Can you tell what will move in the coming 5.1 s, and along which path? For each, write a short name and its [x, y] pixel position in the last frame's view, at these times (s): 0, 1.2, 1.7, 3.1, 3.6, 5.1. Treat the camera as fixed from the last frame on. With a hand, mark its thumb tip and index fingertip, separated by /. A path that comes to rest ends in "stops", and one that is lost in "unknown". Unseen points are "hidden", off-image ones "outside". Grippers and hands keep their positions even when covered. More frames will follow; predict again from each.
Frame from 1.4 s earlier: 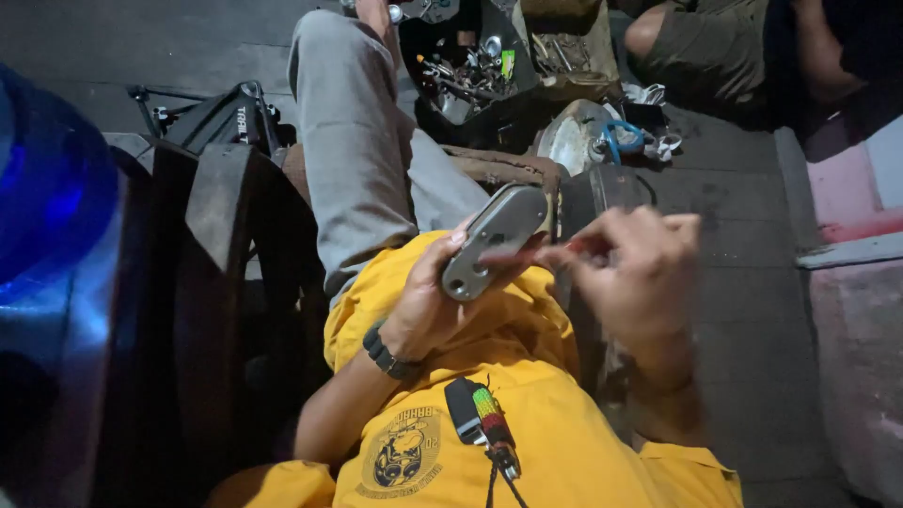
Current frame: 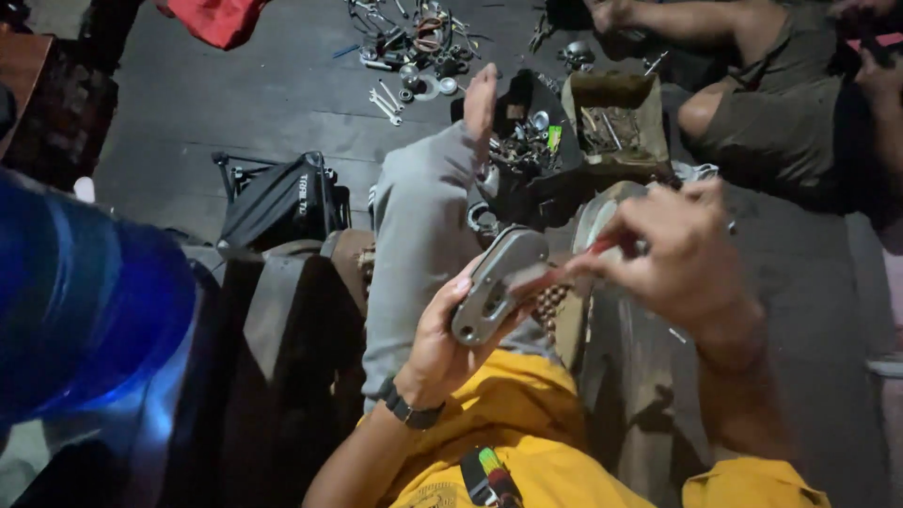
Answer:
gray oval metal part: [499, 285] [504, 146] [452, 149] [440, 163] [433, 166] [428, 174]
red toothbrush: [567, 268] [551, 150] [488, 154] [482, 154] [460, 180] [459, 202]
left hand: [466, 285]/[503, 247] [472, 142]/[512, 118] [423, 150]/[455, 116] [412, 163]/[450, 133] [401, 168]/[440, 144] [394, 174]/[438, 147]
right hand: [565, 271]/[614, 253] [560, 155]/[584, 128] [495, 151]/[524, 140] [485, 154]/[510, 143] [498, 201]/[470, 166] [487, 220]/[476, 190]

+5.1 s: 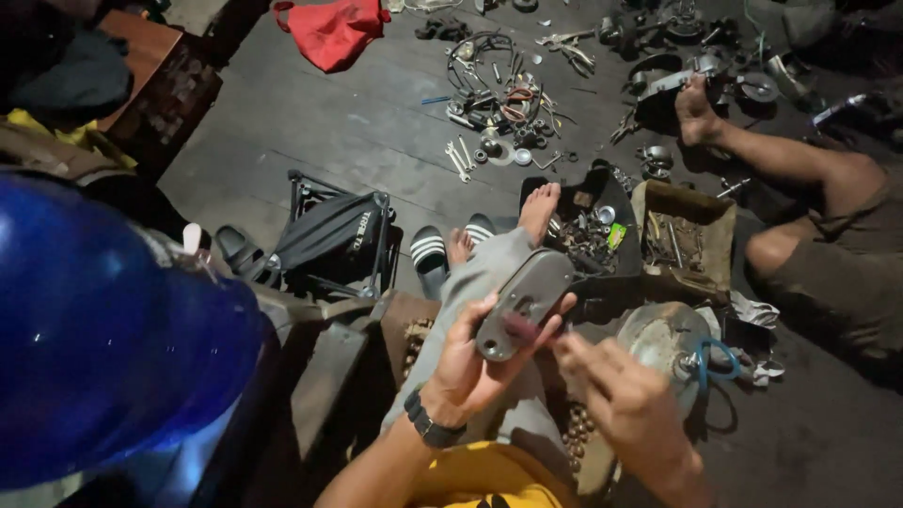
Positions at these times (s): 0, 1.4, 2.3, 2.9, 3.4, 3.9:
gray oval metal part: [523, 305] [539, 370] [545, 298] [536, 268] stops
red toothbrush: [546, 339] [568, 417] [565, 335] [571, 281] stops
left hand: [491, 300]/[538, 274] [497, 369]/[558, 322] [510, 292]/[554, 256] [507, 261]/[548, 230] [494, 265]/[539, 235] [499, 265]/[542, 232]
right hand: [572, 368]/[567, 333] [599, 458]/[594, 419] [599, 376]/[590, 334] [601, 320]/[590, 278] [596, 316]/[581, 275] [593, 312]/[582, 283]

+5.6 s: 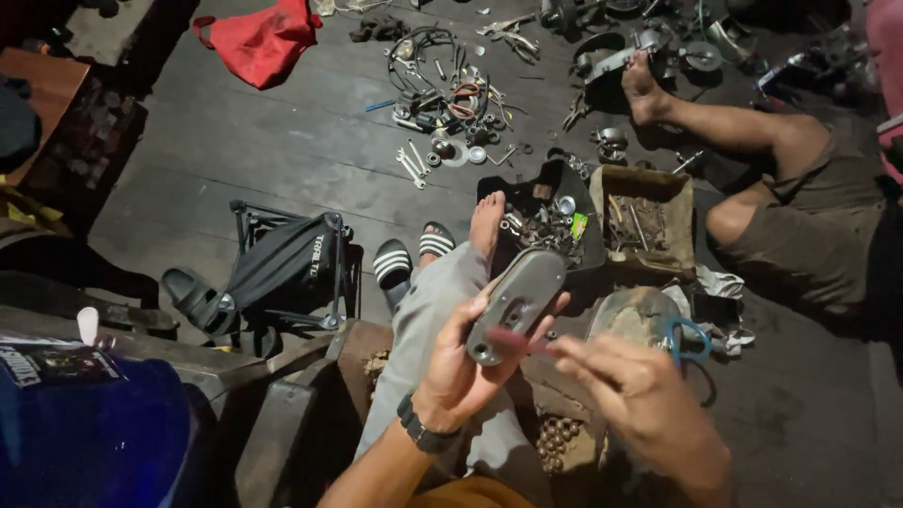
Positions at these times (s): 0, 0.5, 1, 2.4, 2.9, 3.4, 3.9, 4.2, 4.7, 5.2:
gray oval metal part: [516, 306] [512, 303] [515, 311] [515, 320] [516, 318] [515, 325] [513, 325] [515, 324] [513, 317] [507, 316]
red toothbrush: [539, 346] [545, 325] [578, 302] [555, 334] [581, 308] [562, 332] [537, 363] [544, 354] [540, 351] [535, 354]
left hand: [487, 302]/[527, 263] [482, 300]/[520, 259] [482, 310]/[513, 272] [486, 318]/[526, 278] [483, 314]/[516, 278] [484, 322]/[522, 281] [485, 323]/[520, 283] [484, 321]/[521, 283] [484, 316]/[521, 273] [478, 316]/[515, 272]
right hand: [565, 376]/[557, 346] [582, 365]/[561, 327] [599, 339]/[591, 305] [583, 370]/[581, 349] [605, 339]/[598, 307] [589, 364]/[581, 335] [569, 389]/[558, 357] [576, 378]/[565, 349] [571, 381]/[558, 349] [561, 378]/[551, 347]

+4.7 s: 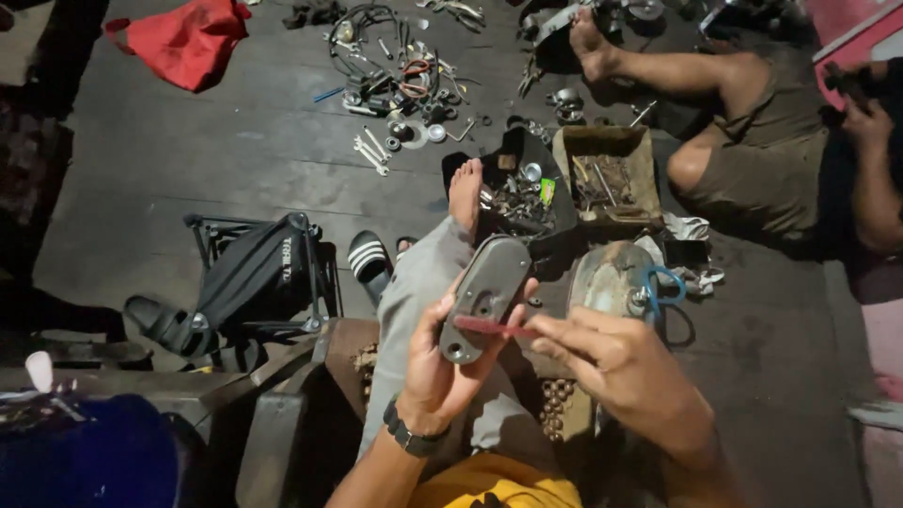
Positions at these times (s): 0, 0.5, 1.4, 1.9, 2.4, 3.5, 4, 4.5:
gray oval metal part: [484, 299] [478, 299] [484, 297] [485, 296] [484, 295] [482, 302] [482, 305] [495, 318]
red toothbrush: [514, 330] [510, 333] [523, 316] [509, 333] [512, 333] [541, 276] [550, 295] [537, 295]
left hand: [454, 302]/[488, 254] [448, 303]/[481, 254] [452, 299]/[484, 252] [453, 297]/[484, 249] [450, 298]/[485, 251] [451, 305]/[487, 256] [448, 309]/[480, 262] [466, 320]/[502, 275]
right hand: [546, 356]/[531, 326] [537, 354]/[524, 325] [566, 347]/[542, 315] [541, 357]/[529, 329] [539, 359]/[533, 326] [569, 306]/[561, 279] [582, 330]/[577, 298] [563, 317]/[553, 294]

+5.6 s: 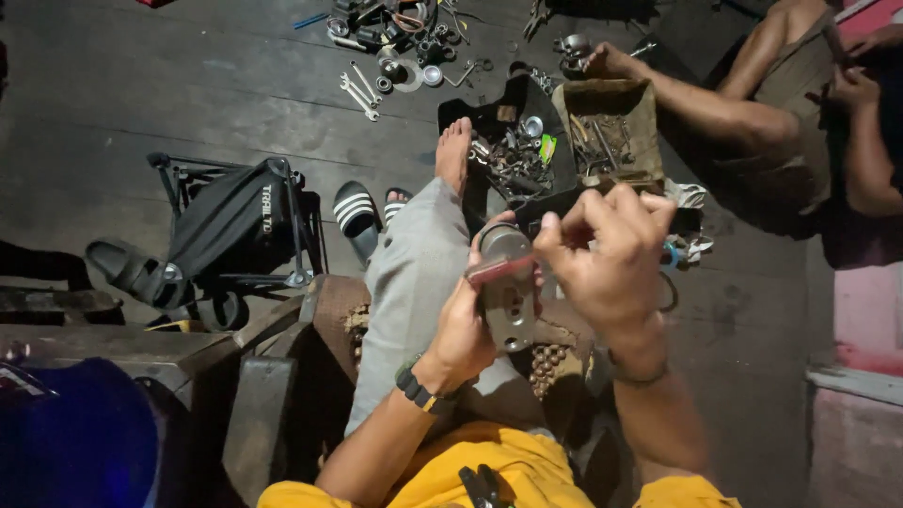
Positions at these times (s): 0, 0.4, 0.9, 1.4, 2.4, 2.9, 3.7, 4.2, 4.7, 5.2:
gray oval metal part: [508, 288] [517, 306] [504, 304] [494, 301] [474, 298] [459, 293] [451, 289] [450, 294] [445, 297] [458, 295]
red toothbrush: [523, 261] [572, 235] [545, 253] [517, 277] [507, 315] [513, 316] [501, 348] [498, 351] [497, 355] [507, 342]
left hand: [476, 251]/[496, 219] [478, 265]/[517, 221] [475, 266]/[506, 229] [458, 256]/[491, 228] [433, 258]/[469, 225] [415, 254]/[452, 213] [405, 246]/[455, 228] [402, 249]/[461, 246] [402, 252]/[432, 211] [413, 254]/[476, 253]
right hand: [543, 214]/[569, 239] [600, 194]/[624, 228] [579, 213]/[599, 238] [552, 233]/[570, 256] [533, 261]/[555, 288] [540, 265]/[559, 291] [525, 300]/[546, 319] [517, 301]/[539, 321] [517, 303]/[537, 322] [527, 292]/[551, 315]

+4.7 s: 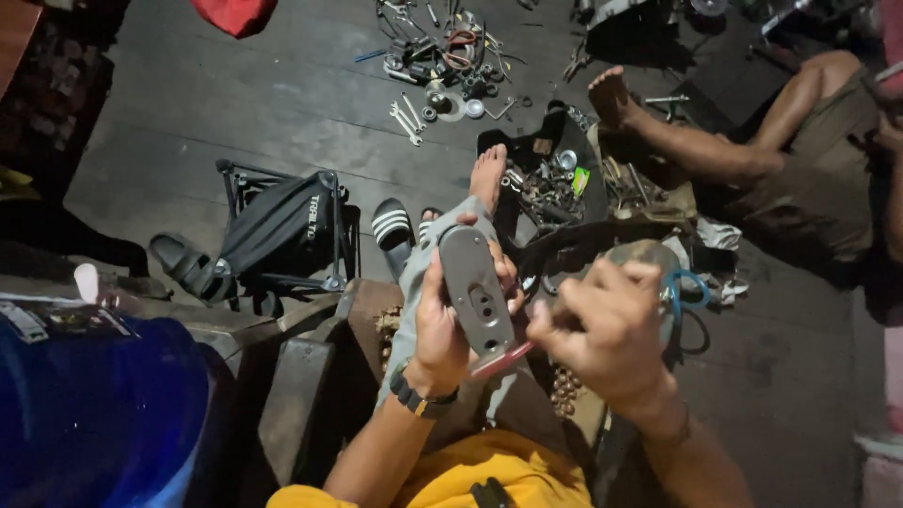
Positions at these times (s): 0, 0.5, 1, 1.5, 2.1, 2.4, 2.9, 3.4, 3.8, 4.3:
gray oval metal part: [476, 294] [487, 294] [497, 299] [507, 303] [518, 311] [522, 317] [534, 324] [537, 326] [536, 329] [540, 335]
red toothbrush: [522, 350] [532, 337] [549, 313] [556, 304] [550, 315] [554, 320] [568, 313] [569, 309] [583, 289] [578, 295]
left hand: [439, 249]/[468, 215] [448, 253]/[506, 255] [456, 256]/[513, 257] [469, 261]/[501, 229] [483, 269]/[516, 236] [486, 274]/[521, 244] [501, 277]/[539, 249] [508, 282]/[545, 253] [510, 282]/[545, 257] [514, 288]/[550, 261]
right hand: [542, 302]/[561, 321] [553, 291]/[575, 313] [574, 267]/[593, 291] [582, 261]/[600, 285] [570, 272]/[594, 301] [569, 276]/[598, 298] [595, 269]/[617, 293] [594, 266]/[615, 282] [609, 248]/[626, 269] [613, 251]/[629, 277]

